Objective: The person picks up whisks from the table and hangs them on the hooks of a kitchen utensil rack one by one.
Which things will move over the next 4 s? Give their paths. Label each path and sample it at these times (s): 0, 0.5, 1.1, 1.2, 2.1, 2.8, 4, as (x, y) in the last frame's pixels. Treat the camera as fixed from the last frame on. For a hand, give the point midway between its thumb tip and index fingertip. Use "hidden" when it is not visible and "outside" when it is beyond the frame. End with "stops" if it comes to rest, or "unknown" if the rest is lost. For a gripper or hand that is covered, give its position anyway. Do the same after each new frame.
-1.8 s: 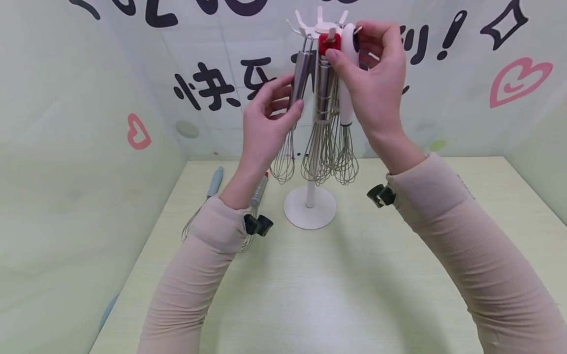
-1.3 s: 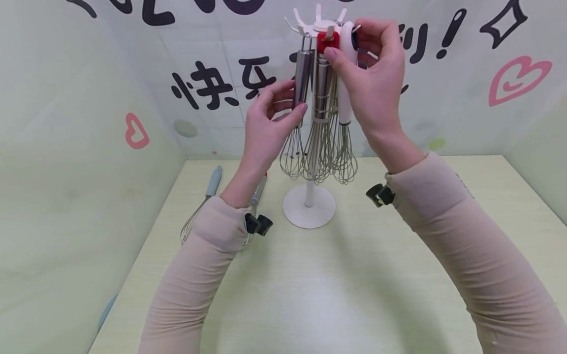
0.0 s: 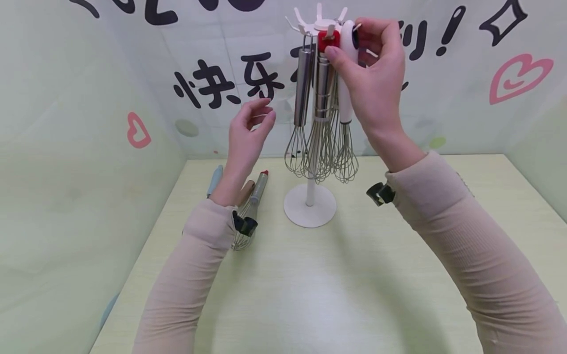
left hand: (264, 107) (255, 127) (257, 149) (257, 153) (253, 177) (251, 183) (257, 188)
right hand: (333, 39) (333, 39) (336, 34) (336, 33) (334, 28) stops

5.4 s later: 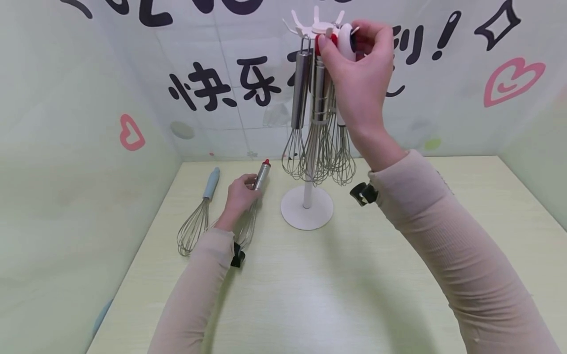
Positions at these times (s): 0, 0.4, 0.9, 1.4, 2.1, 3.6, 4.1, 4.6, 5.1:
steel whisk with red cap: (254, 200) (258, 192) (260, 188) (260, 181) (265, 155) (277, 108) (285, 101) (284, 105) (277, 105)
left hand: (250, 183) (252, 177) (254, 172) (254, 165) (258, 137) (270, 86) (279, 79) stops
right hand: (327, 33) (330, 35) (336, 32) (337, 35) (344, 32) (350, 31) stops

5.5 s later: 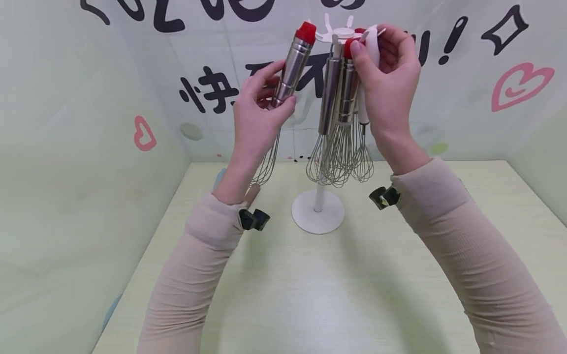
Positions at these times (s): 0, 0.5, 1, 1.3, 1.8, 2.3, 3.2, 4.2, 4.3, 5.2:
steel whisk with red cap: (280, 106) (290, 112) (302, 114) (304, 114) (307, 116) (322, 118) stops
left hand: (283, 81) (292, 89) (300, 95) (300, 99) (291, 102) (267, 115) (247, 157) (240, 187) (240, 189) (240, 195)

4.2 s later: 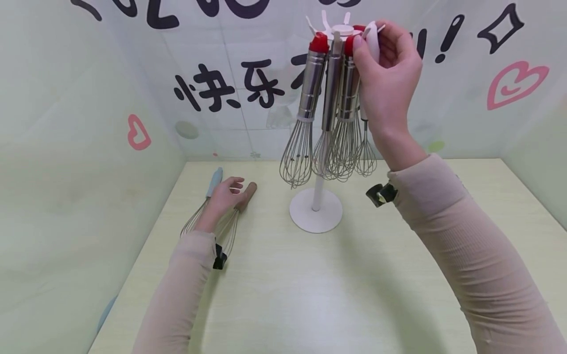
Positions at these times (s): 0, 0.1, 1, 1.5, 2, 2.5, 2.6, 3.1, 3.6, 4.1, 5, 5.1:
wooden-handled whisk: (237, 212) (237, 212) (237, 212) (237, 212) (236, 211) (236, 209) (236, 209) (237, 207) (237, 201) (237, 192) (248, 166) (249, 164)
left hand: (237, 186) (237, 188) (236, 194) (237, 197) (236, 197) (234, 195) (234, 195) (234, 192) (235, 187) (236, 174) (246, 144) (247, 141)
right hand: (356, 32) (355, 32) (363, 29) (366, 29) (374, 27) (372, 27) (368, 28) (356, 30) (356, 28) (356, 28) (363, 26) (363, 26)

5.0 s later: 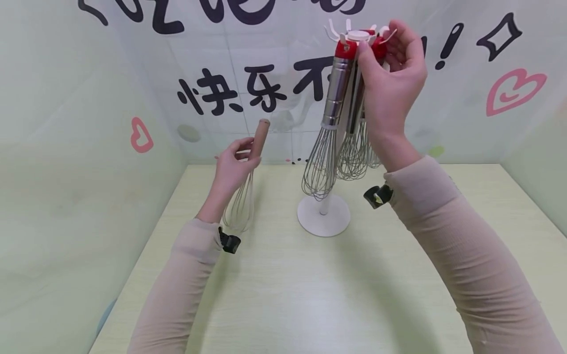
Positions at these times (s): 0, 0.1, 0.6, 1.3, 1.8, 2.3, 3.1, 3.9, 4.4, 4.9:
wooden-handled whisk: (251, 169) (252, 167) (259, 154) (274, 138) (287, 124) (292, 114) (295, 103) (303, 101) stops
left hand: (249, 148) (250, 145) (257, 131) (272, 115) (284, 100) (289, 89) (294, 76) (303, 73) stops

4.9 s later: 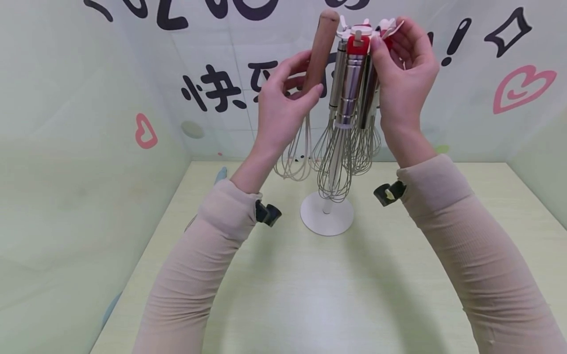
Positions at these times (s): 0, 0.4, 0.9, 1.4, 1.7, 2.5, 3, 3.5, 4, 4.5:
left hand: (308, 70) (307, 69) (310, 70) (314, 74) (313, 78) (276, 79) (235, 107) (217, 135) (206, 158) (198, 176)

